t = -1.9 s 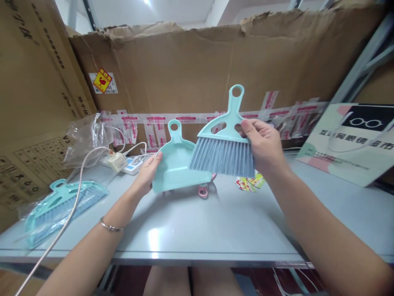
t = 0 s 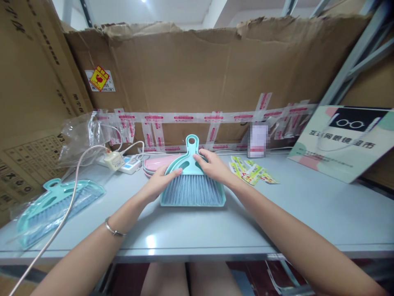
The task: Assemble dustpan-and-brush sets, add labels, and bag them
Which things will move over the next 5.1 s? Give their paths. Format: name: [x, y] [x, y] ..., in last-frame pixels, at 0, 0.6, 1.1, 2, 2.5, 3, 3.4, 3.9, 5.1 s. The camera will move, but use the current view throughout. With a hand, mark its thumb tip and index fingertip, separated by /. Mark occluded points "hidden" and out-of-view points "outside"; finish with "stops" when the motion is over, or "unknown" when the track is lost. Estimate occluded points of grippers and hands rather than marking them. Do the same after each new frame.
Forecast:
teal dustpan: [193, 176] [179, 165] [179, 165] [177, 164] [177, 162] [174, 152] [187, 159] [190, 164] [202, 178]
teal hand brush: [192, 174] [179, 162] [179, 162] [177, 161] [176, 158] [171, 147] [184, 154] [187, 158] [200, 172]
yellow-green paper label: [253, 172] [253, 172] [252, 174] [195, 201] [182, 168] [179, 156] [192, 163] [198, 165] [207, 181]
clear plastic bag: [81, 138] [81, 138] [81, 138] [81, 138] [81, 138] [81, 138] [81, 138] [89, 122] [189, 147]
left hand: [183, 169]/[185, 163] [170, 157]/[170, 157] [170, 157]/[169, 156] [170, 157]/[168, 157] [175, 162]/[170, 158] [172, 160]/[168, 153] [134, 134]/[133, 135] [94, 123]/[94, 123] [184, 174]/[199, 168]
right hand: [193, 155]/[199, 162] [250, 150]/[253, 151] [257, 168]/[268, 168] [195, 172]/[199, 169] [189, 160]/[196, 160] [193, 160]/[202, 159] [192, 158]/[194, 157] [196, 160]/[197, 160] [205, 177]/[208, 168]

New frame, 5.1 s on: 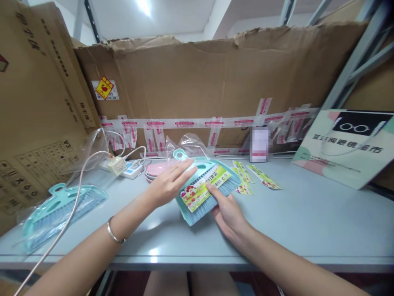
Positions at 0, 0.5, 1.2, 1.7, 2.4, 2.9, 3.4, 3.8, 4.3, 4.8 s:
teal dustpan: [202, 184] [201, 174] [200, 176] [204, 172] [188, 181] [188, 184] [187, 183] [191, 177] [194, 173] [197, 169]
teal hand brush: [199, 178] [199, 169] [198, 169] [202, 166] [185, 176] [186, 179] [185, 175] [190, 171] [193, 168] [196, 165]
yellow-green paper label: [206, 187] [206, 182] [208, 180] [211, 177] [194, 188] [191, 192] [190, 187] [192, 177] [194, 177] [196, 172]
clear plastic bag: [188, 153] [178, 155] [180, 159] [183, 160] [184, 166] [186, 170] [186, 164] [191, 168] [193, 167] [195, 167]
left hand: [183, 180]/[198, 174] [158, 158]/[160, 153] [176, 171]/[184, 172] [179, 176]/[187, 181] [185, 189]/[180, 172] [185, 189]/[181, 175] [180, 181]/[178, 175] [181, 185]/[184, 173] [175, 190]/[182, 180] [177, 177]/[180, 179]
right hand: [204, 183]/[208, 174] [207, 177]/[208, 171] [205, 175]/[207, 170] [208, 173]/[212, 168] [205, 176]/[202, 176] [204, 180]/[203, 174] [208, 180]/[210, 167] [207, 178]/[205, 177] [210, 177]/[205, 175] [210, 171]/[210, 172]

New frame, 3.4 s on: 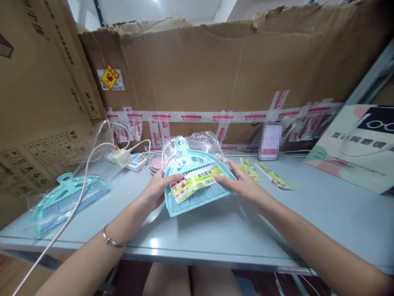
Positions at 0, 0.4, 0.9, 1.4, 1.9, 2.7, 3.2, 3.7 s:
teal dustpan: [193, 178] [197, 172] [201, 168] [203, 164] [199, 167] [202, 157] [196, 161] [196, 152]
teal hand brush: [191, 169] [196, 166] [200, 162] [203, 159] [199, 162] [201, 152] [194, 156] [194, 148]
yellow-green paper label: [196, 183] [198, 173] [201, 172] [203, 167] [198, 167] [202, 163] [196, 163] [195, 162]
clear plastic bag: [193, 159] [199, 163] [201, 162] [202, 162] [199, 164] [200, 160] [196, 163] [194, 153]
left hand: [186, 176]/[184, 169] [187, 180]/[190, 168] [181, 184]/[188, 174] [183, 171]/[185, 173] [182, 170]/[182, 172] [184, 196]/[183, 153] [184, 175]/[180, 168] [181, 173]/[177, 171]
right hand: [216, 176]/[218, 163] [214, 174]/[212, 173] [218, 173]/[212, 171] [218, 167]/[217, 168] [215, 177]/[208, 171] [220, 175]/[225, 177] [235, 188]/[226, 151] [219, 168]/[216, 163]

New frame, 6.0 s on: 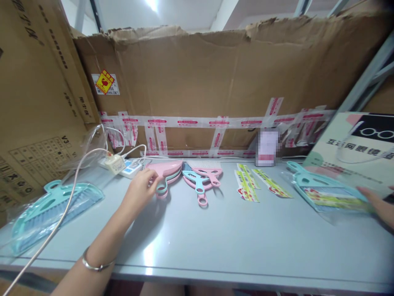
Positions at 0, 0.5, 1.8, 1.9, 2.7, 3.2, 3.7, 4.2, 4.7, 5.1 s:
pink dustpan: [164, 169] [157, 168] [176, 176] [176, 175] [185, 182] [186, 183] [185, 186] [185, 187] [183, 177] [181, 178]
pink hand brush: [208, 173] [208, 173] [213, 175] [214, 162] [182, 180] [184, 181] [184, 184] [183, 185] [182, 175] [181, 176]
left hand: [160, 177]/[158, 184] [113, 125]/[119, 143] [167, 168]/[167, 165] [167, 168]/[167, 164] [181, 170]/[181, 163] [180, 169]/[181, 169] [182, 173]/[182, 174] [183, 174]/[182, 176] [178, 172]/[177, 166] [177, 173]/[177, 167]

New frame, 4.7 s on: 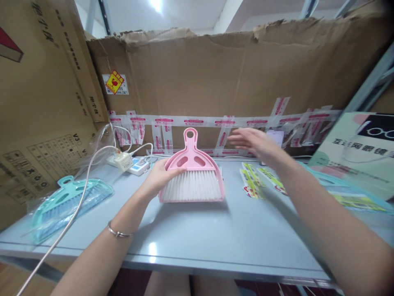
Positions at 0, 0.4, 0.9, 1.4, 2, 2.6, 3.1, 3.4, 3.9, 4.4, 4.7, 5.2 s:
pink dustpan: [191, 173] [190, 174] [189, 172] [184, 167] [190, 163] [193, 162] [197, 163] [202, 165] [206, 172] [206, 199] [210, 182] [211, 174]
pink hand brush: [191, 170] [190, 171] [189, 169] [184, 164] [189, 159] [192, 158] [196, 159] [201, 161] [205, 167] [205, 192] [209, 176] [210, 169]
yellow-green paper label: [274, 179] [274, 179] [272, 173] [222, 166] [202, 171] [202, 169] [204, 170] [211, 169] [223, 169] [226, 197] [232, 183] [228, 180]
clear plastic bag: [95, 148] [95, 148] [95, 148] [95, 148] [95, 148] [95, 148] [95, 148] [100, 135] [110, 110] [191, 151] [200, 152] [207, 159]
left hand: [187, 168]/[185, 163] [186, 169]/[185, 163] [185, 167]/[183, 159] [184, 163]/[180, 159] [191, 173]/[186, 155] [188, 172]/[187, 157] [179, 160]/[178, 152] unknown

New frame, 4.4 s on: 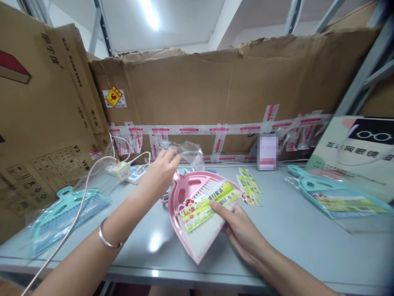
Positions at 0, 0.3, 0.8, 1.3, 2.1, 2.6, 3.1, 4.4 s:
pink dustpan: [200, 207] [204, 190] [205, 182] [203, 183] [193, 187] [194, 192] [191, 189] [195, 179]
pink hand brush: [199, 201] [203, 184] [204, 177] [201, 178] [192, 182] [193, 185] [189, 183] [194, 173]
yellow-green paper label: [209, 206] [213, 193] [211, 190] [209, 189] [195, 197] [194, 193] [189, 188] [194, 184]
clear plastic bag: [183, 160] [191, 162] [198, 168] [202, 181] [192, 186] [193, 194] [191, 194] [194, 183]
left hand: [167, 165]/[180, 161] [180, 177]/[190, 171] [189, 188]/[194, 186] [176, 174]/[186, 180] [183, 197]/[177, 180] [187, 203]/[184, 184] [184, 205]/[185, 185] [186, 209]/[181, 189]
right hand: [209, 200]/[207, 196] [212, 191]/[212, 184] [209, 190]/[211, 180] [209, 188]/[213, 179] [217, 192]/[222, 184] [211, 192]/[210, 194] [213, 197]/[214, 200] [225, 189]/[230, 199]

